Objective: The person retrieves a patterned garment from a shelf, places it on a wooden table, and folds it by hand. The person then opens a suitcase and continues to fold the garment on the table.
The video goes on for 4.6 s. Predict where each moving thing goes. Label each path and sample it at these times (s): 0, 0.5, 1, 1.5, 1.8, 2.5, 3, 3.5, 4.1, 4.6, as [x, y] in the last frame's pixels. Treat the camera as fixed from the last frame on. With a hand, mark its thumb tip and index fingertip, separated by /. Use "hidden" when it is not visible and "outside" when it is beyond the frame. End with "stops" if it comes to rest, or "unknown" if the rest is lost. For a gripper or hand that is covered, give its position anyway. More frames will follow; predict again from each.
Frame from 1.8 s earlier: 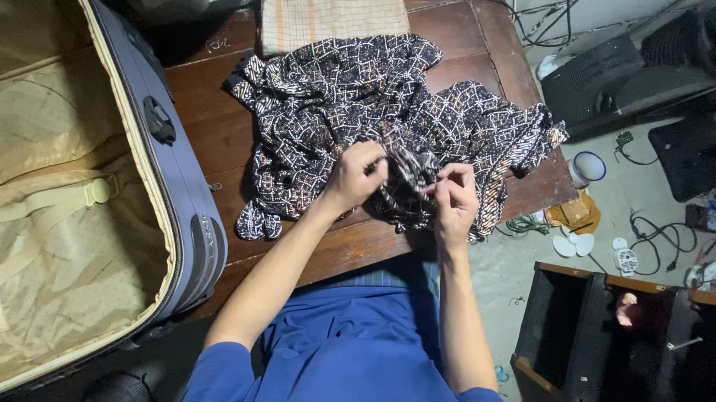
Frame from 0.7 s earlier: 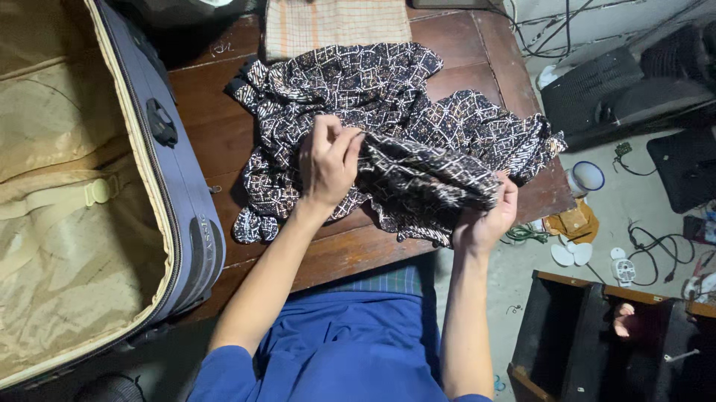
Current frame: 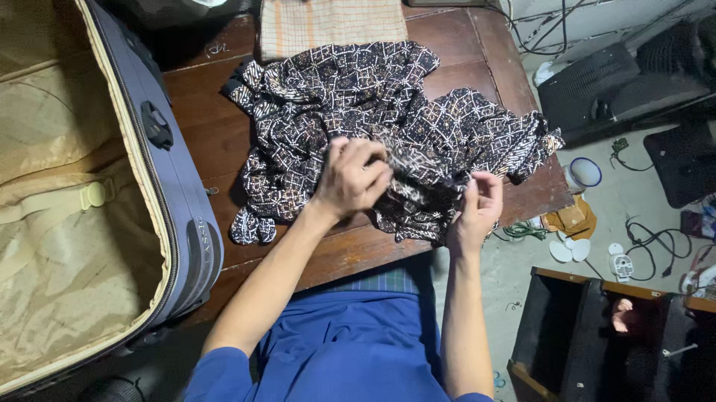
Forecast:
left hand: [390, 172]/[381, 172] [397, 181]/[382, 187] [424, 214]/[420, 209] [408, 185]/[413, 177] [404, 195]/[411, 184] [391, 161]/[388, 165] [390, 163]/[390, 165] [393, 184]/[413, 171] [396, 187]/[401, 168] [366, 145]/[385, 144]
right hand: [469, 182]/[475, 176] [427, 193]/[431, 192] [475, 188]/[480, 176] [482, 185]/[473, 179] [431, 200]/[436, 181] [444, 203]/[440, 194] [412, 207]/[416, 179] [482, 171]/[484, 170] [425, 172]/[432, 150] [493, 170]/[498, 164]

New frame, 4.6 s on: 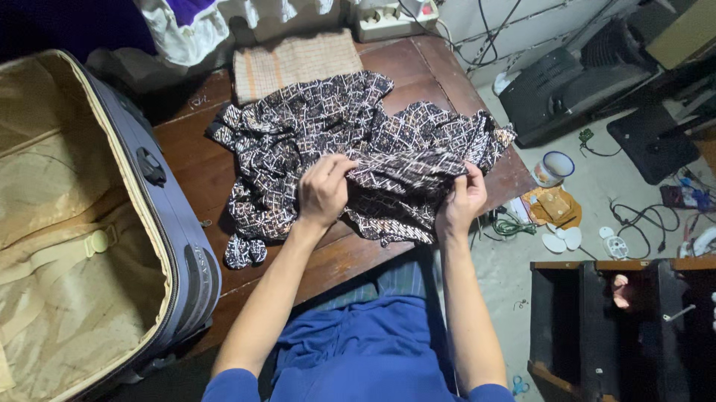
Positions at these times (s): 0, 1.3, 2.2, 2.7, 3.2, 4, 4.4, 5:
left hand: [337, 170]/[354, 166] [373, 196]/[372, 185] [359, 196]/[366, 192] [363, 187]/[361, 190] [349, 175]/[347, 178] [371, 199]/[370, 194] [381, 198]/[376, 195] [355, 179]/[355, 184]
right hand: [457, 174]/[460, 167] [430, 191]/[431, 185] [430, 190]/[425, 192] [416, 188]/[420, 180] [411, 195]/[408, 204] [405, 198]/[399, 192] [409, 202]/[410, 199] [401, 204]/[405, 200]

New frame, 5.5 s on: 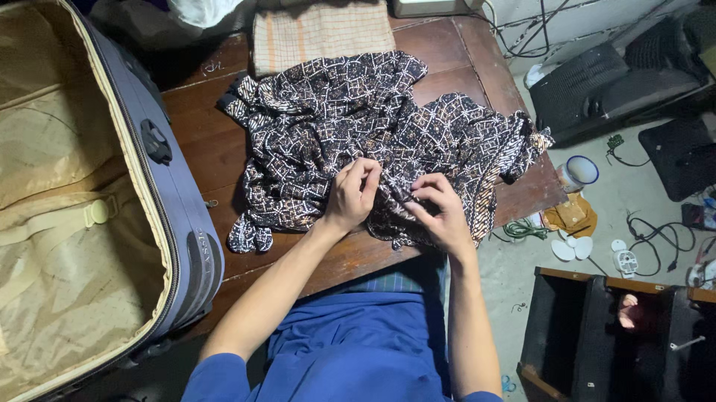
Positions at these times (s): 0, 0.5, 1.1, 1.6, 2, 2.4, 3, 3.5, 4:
left hand: [377, 170]/[376, 172] [400, 196]/[398, 191] [398, 184]/[397, 168] [387, 181]/[394, 180] [393, 181]/[391, 187] [394, 183]/[389, 187] [403, 192]/[398, 189] [400, 205]/[410, 190] [393, 186]/[390, 186]
right hand: [411, 206]/[416, 198] [451, 190]/[461, 181] [454, 187]/[462, 186] [435, 196]/[439, 186] [436, 190]/[436, 189] [417, 202]/[419, 198] [453, 193]/[455, 179] [452, 192]/[461, 176] [434, 194]/[438, 195]

